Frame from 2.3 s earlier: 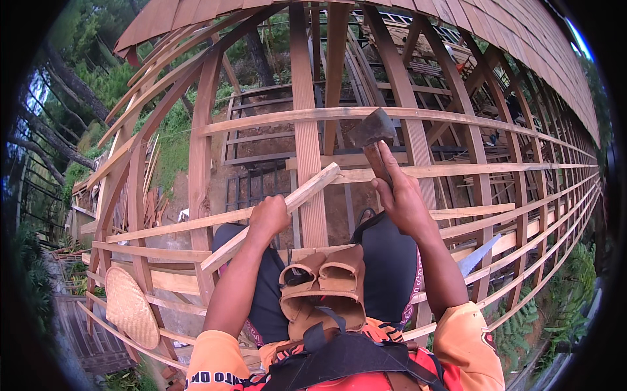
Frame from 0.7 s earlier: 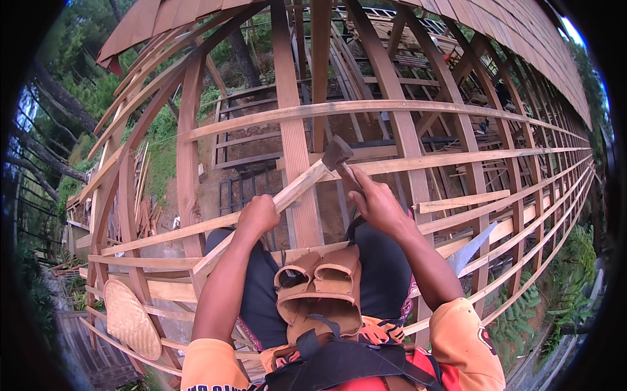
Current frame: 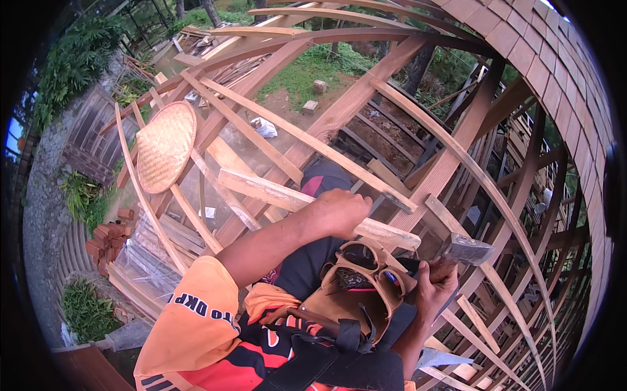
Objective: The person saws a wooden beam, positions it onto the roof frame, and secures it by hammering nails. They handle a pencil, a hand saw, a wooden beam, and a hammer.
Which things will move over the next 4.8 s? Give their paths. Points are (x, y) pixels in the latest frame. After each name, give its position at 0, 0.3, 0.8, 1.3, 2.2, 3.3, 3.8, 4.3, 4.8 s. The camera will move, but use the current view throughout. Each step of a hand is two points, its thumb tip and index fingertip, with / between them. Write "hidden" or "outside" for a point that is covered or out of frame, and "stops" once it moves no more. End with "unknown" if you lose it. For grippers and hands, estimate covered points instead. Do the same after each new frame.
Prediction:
short wooden batten: (319, 207) (318, 215) (305, 185) (325, 183) (554, 160) hidden hidden (450, 90) (422, 112)
hatchet-style hammer with wooden handle: (451, 260) (409, 238) (382, 224) (379, 221) (522, 215) hidden (511, 177) (501, 146) (469, 144)
left hand: (351, 227)/(358, 209) (354, 247)/(360, 228) (337, 235)/(342, 211) (341, 222)/(348, 197) (195, 194)/(194, 202) (202, 188)/(190, 188) (195, 192)/(180, 193) (204, 194)/(186, 198) (198, 213)/(176, 219)
right hand: (423, 264)/(434, 266) (395, 260)/(412, 240) (375, 252)/(389, 248) (372, 244)/(390, 245) (531, 192)/(538, 172) (527, 100)/(533, 112) (520, 94)/(527, 108) (477, 156)/(496, 159) (465, 159)/(477, 155)

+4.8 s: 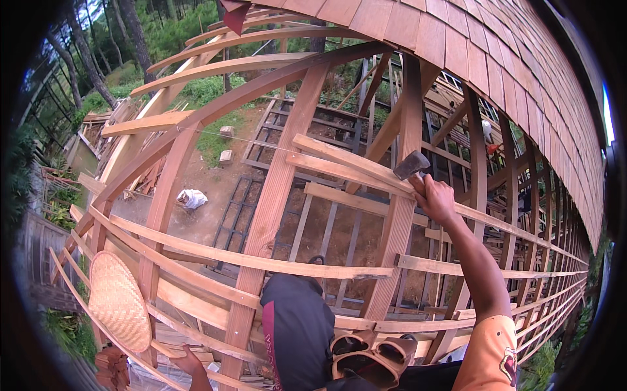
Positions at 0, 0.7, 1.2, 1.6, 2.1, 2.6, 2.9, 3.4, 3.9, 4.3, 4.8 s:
short wooden batten: (353, 161) (351, 169) (330, 174) (334, 170) (335, 166) (336, 164) (338, 168) (345, 161) (364, 159) (381, 177) (387, 182)
hatchet-style hammer with wooden handle: (415, 176) (406, 174) (383, 178) (385, 174) (382, 171) (386, 169) (384, 169) (401, 169) (422, 170) (431, 183) (438, 191)
long wooden batten: (245, 260) (245, 260) (245, 260) (245, 260) (245, 260) (261, 247) (255, 282) (221, 281) stops
left hand: (182, 344)/(167, 357) (240, 365)/(243, 371) (238, 334)/(231, 346) (252, 333)/(237, 345) (259, 342)/(249, 350) (307, 279)/(330, 275) (263, 363)/(291, 355) (205, 378)/(232, 372) (200, 325)/(219, 328) (205, 264)/(205, 256) (185, 199)/(166, 180)
right hand: (416, 194)/(428, 185) (409, 196)/(414, 181) (395, 195)/(394, 185) (397, 191)/(397, 181) (395, 186)/(396, 177) (397, 184)/(398, 175) (396, 183)/(398, 177) (408, 187)/(412, 176) (423, 186)/(424, 169) (436, 193)/(437, 180) (438, 206)/(444, 192)

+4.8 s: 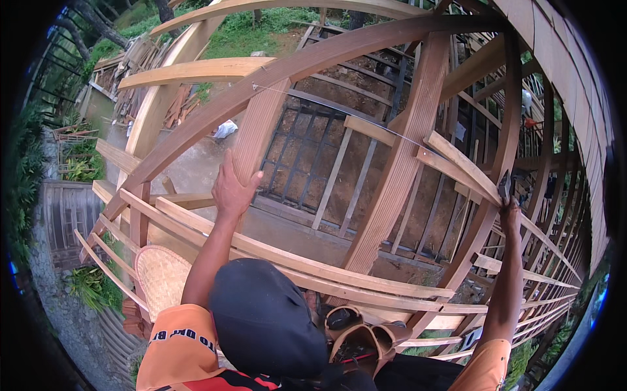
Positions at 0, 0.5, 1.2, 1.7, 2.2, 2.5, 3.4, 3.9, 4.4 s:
short wooden batten: (464, 164) (445, 158) (450, 160) (381, 196) (306, 138) (307, 123) (322, 117) stops
hatchet-style hammer with wooden handle: (506, 192) (491, 183) (491, 186) (434, 218) (392, 218) (420, 243) (392, 248) (384, 227) (374, 228)
left hand: (261, 175)/(230, 151) (232, 176)/(211, 154) (374, 272)/(382, 206) (282, 198)/(308, 194) (257, 125)/(274, 127) (266, 111)/(281, 112) (293, 103)/(298, 101) (303, 103)/(313, 110) (302, 108)/(312, 111)
right hand: (503, 206)/(511, 194) (496, 195)/(496, 193) (495, 197)/(497, 195) (442, 229)/(448, 222) (401, 214)/(401, 200) (405, 247)/(407, 243) (381, 248)/(382, 248) (371, 235)/(380, 230) (360, 238)/(375, 228)

